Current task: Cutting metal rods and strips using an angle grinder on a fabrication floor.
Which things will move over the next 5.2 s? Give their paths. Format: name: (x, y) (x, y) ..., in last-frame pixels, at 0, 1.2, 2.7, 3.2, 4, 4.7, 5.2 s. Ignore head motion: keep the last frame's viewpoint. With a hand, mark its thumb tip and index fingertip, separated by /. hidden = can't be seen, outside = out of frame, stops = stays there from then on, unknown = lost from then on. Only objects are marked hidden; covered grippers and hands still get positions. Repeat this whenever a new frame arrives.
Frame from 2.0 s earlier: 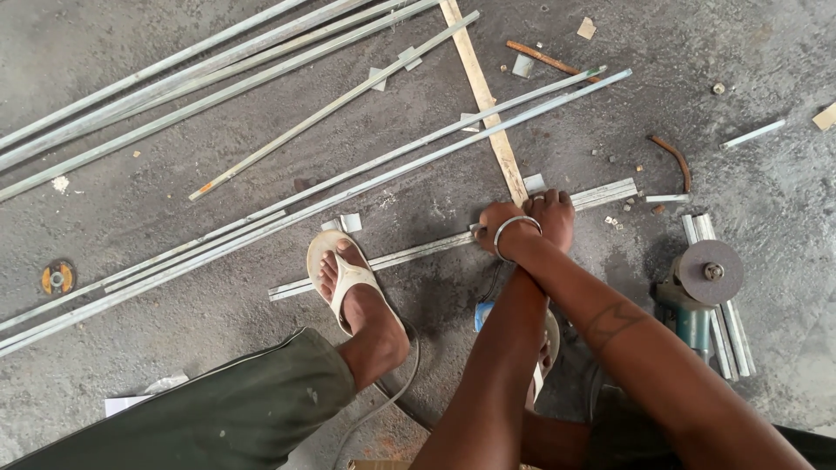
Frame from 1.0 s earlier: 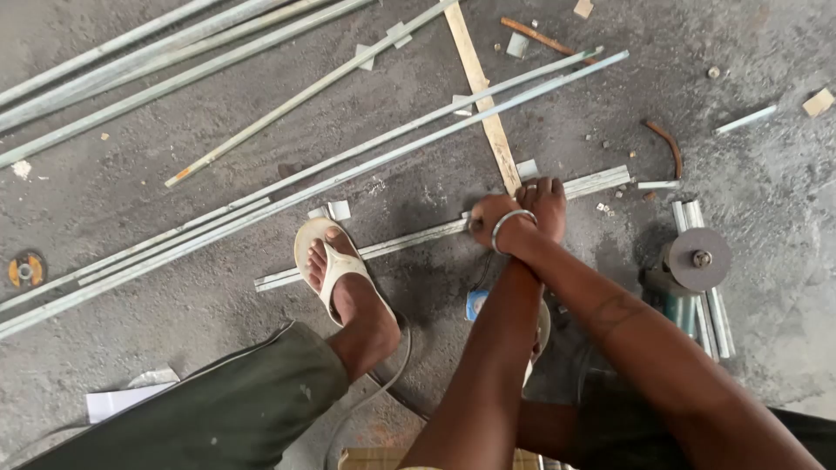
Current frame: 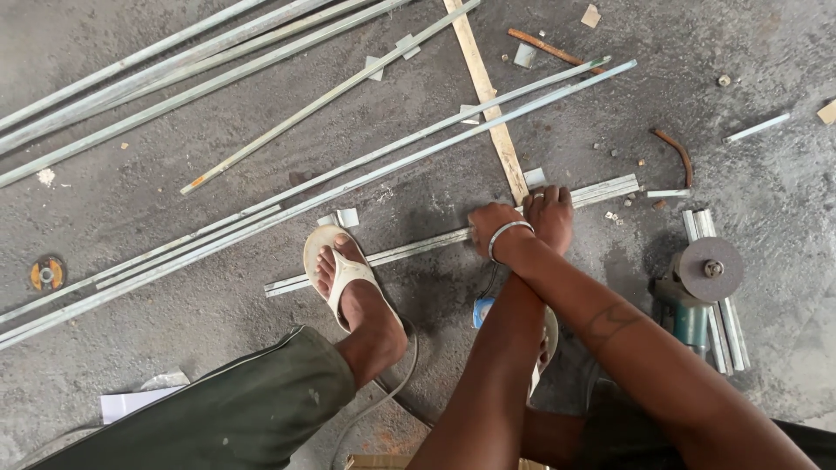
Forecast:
teal angle grinder: (694, 304) (694, 304) (694, 304) (694, 304) (663, 316) (642, 284) (626, 282)
short metal rod: (576, 193) (474, 196) (479, 208) stops
gray metal rod: (451, 240) (451, 240) (515, 252) (508, 262) (511, 304) (511, 304) (530, 259)
gray metal rod: (449, 235) (449, 235) (513, 247) (506, 256) (509, 299) (509, 299) (528, 258)
left hand: (560, 207)/(562, 200) (467, 187)/(476, 178) (457, 248)/(462, 243) (464, 248)/(466, 241) (629, 406)/(628, 364) (647, 378)/(659, 354) (497, 257)/(492, 237)
right hand: (478, 238)/(482, 233) (517, 225)/(511, 221) (597, 212)/(589, 191) (733, 270)/(757, 273) (650, 335)/(651, 300) (692, 259)/(633, 263) (636, 250)/(630, 265)

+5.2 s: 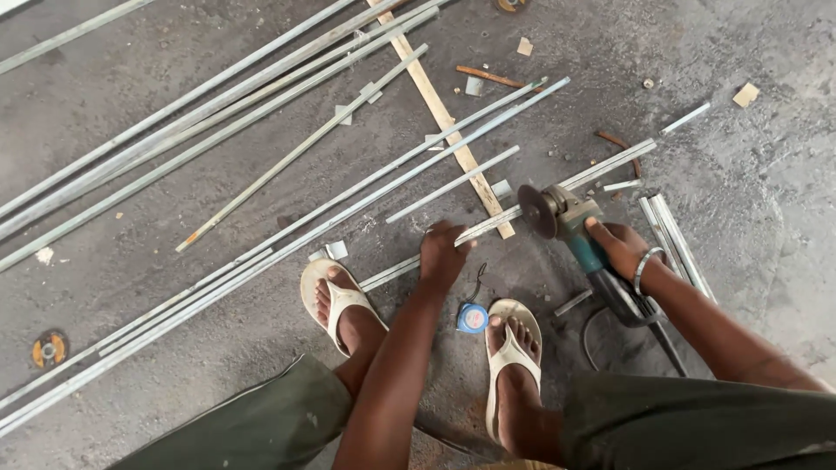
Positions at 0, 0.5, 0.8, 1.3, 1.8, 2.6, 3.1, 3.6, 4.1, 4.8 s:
teal angle grinder: (588, 248) (581, 251) (579, 251) (576, 248) (571, 239) (625, 278) (732, 272) (684, 225) (682, 220) (657, 220)
gray metal rod: (491, 221) (488, 215) (487, 218) (486, 220) (484, 220) (485, 257) (490, 255) (464, 251) (443, 240) (443, 240)
left hand: (472, 246)/(463, 229) (468, 241)/(464, 231) (467, 242)/(464, 232) (467, 242)/(464, 230) (468, 241)/(463, 229) (456, 244)/(450, 226) (456, 229)/(448, 221) (441, 218)/(437, 217) (463, 258)/(464, 249) (448, 224)/(443, 211)
right hand: (590, 216)/(590, 234) (579, 224)/(592, 250) (582, 224)/(593, 253) (578, 220)/(592, 247) (569, 209)/(585, 234) (626, 215)/(628, 230) (720, 174)/(719, 200) (667, 152)/(687, 167) (666, 167)/(679, 181) (645, 170)/(663, 192)

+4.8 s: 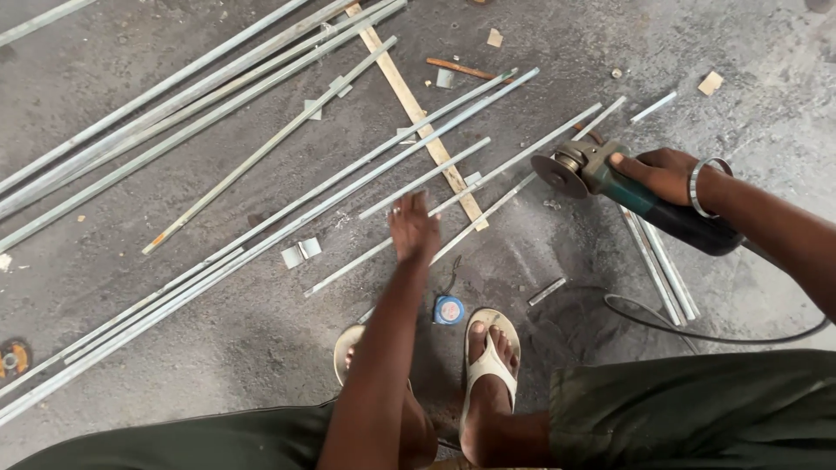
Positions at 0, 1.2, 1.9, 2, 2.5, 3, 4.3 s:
teal angle grinder: (631, 192) (621, 195) (603, 206) (598, 205) (583, 208) (579, 201) (566, 205)
left hand: (434, 218)/(428, 205) (443, 238)/(440, 234) (436, 259)/(436, 252) (441, 256)/(443, 246) (450, 259)/(449, 249) stops
right hand: (617, 157)/(634, 180) (605, 157)/(620, 179) (585, 168)/(604, 188) (576, 173)/(600, 192) (568, 227)/(585, 208) (568, 225)/(581, 202) (558, 227)/(571, 207)

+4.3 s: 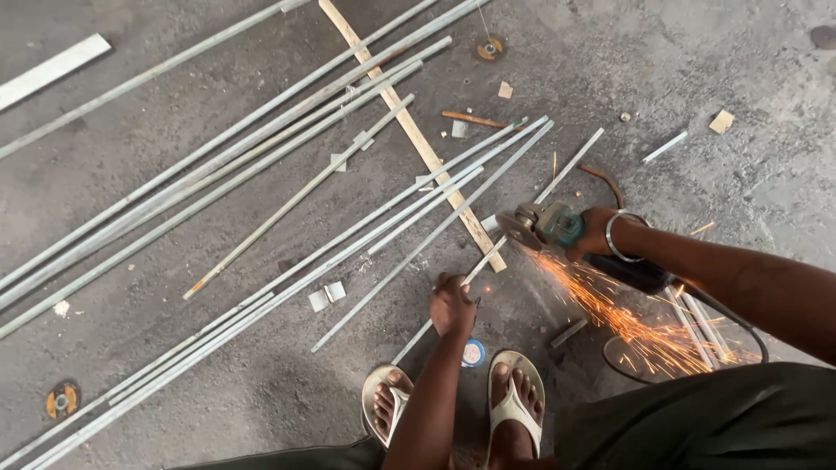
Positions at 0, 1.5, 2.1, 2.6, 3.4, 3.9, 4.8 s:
right hand: (571, 258)/(585, 238) (576, 264)/(585, 240) (569, 271)/(578, 252) (569, 269)/(580, 252) (568, 269)/(579, 257) (573, 272)/(584, 257) (573, 268)/(586, 251)

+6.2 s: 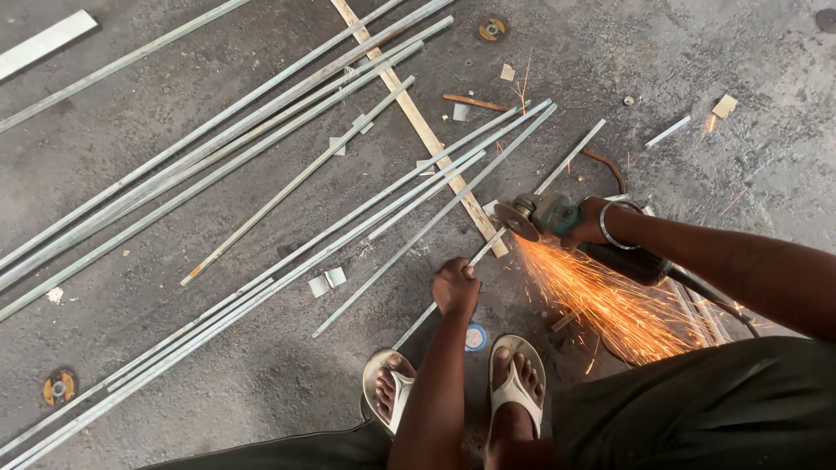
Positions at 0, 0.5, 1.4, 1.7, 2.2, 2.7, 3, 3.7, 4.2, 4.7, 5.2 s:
teal angle grinder: (575, 225) (576, 227) (575, 225) (576, 226) (577, 226) (573, 226) (577, 229) (587, 227) (596, 188) (601, 179) (606, 174)
gray metal rod: (498, 236) (498, 235) (498, 235) (498, 234) (497, 234) (497, 234) (495, 236) (446, 287) (437, 282) (414, 299) (414, 299)
gray metal rod: (435, 221) (435, 221) (435, 221) (435, 221) (435, 221) (435, 221) (435, 221) (435, 221) (435, 221) (426, 209) (459, 225)
left hand: (468, 269)/(469, 263) (468, 267)/(469, 263) (469, 267)/(468, 262) (468, 266)/(467, 261) (471, 267)/(468, 260) (468, 268)/(467, 261) (466, 267)/(467, 261) (466, 268)/(467, 263) (438, 289)/(435, 276) (405, 255)/(400, 235) (424, 260)/(427, 252)
right hand: (569, 250)/(584, 235) (569, 250)/(584, 238) (564, 249)/(577, 237) (566, 250)/(577, 237) (566, 248)/(580, 238) (564, 248)/(580, 237) (569, 252)/(584, 243) (575, 250)/(585, 233) (579, 214)/(596, 194) (583, 201)/(603, 186) (588, 194)/(606, 178)

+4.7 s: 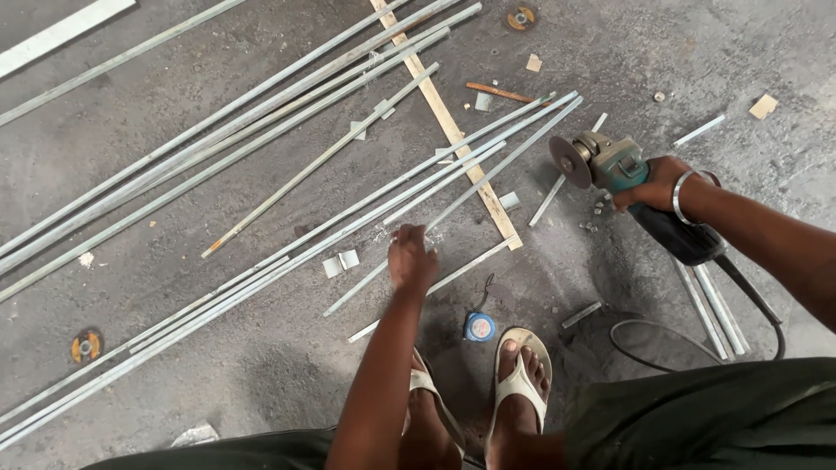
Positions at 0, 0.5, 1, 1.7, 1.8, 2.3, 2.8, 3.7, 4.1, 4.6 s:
teal angle grinder: (636, 187) (642, 182) (637, 185) (639, 187) (637, 184) (639, 187) (630, 196) (616, 238) stops
gray metal rod: (430, 290) (430, 290) (430, 290) (430, 290) (442, 303) (376, 255) stops
gray metal rod: (452, 206) (484, 225) (501, 241) (501, 238) (501, 238) (501, 238) (508, 240) (520, 241) stops
left hand: (427, 251)/(423, 231) (445, 258)/(449, 249) (464, 267)/(466, 258) (464, 288)/(458, 280) (459, 293)/(455, 288) (426, 257)/(422, 250) (461, 287)/(463, 275) (485, 273)/(484, 267) stops
right hand: (616, 208)/(637, 194) (621, 202)/(641, 186) (616, 207)/(638, 191) (618, 205)/(639, 188) (618, 206)/(640, 189) (617, 209)/(641, 188) (612, 216)/(629, 195) (604, 260)/(612, 236) (603, 265)/(613, 242) (598, 263)/(611, 247)

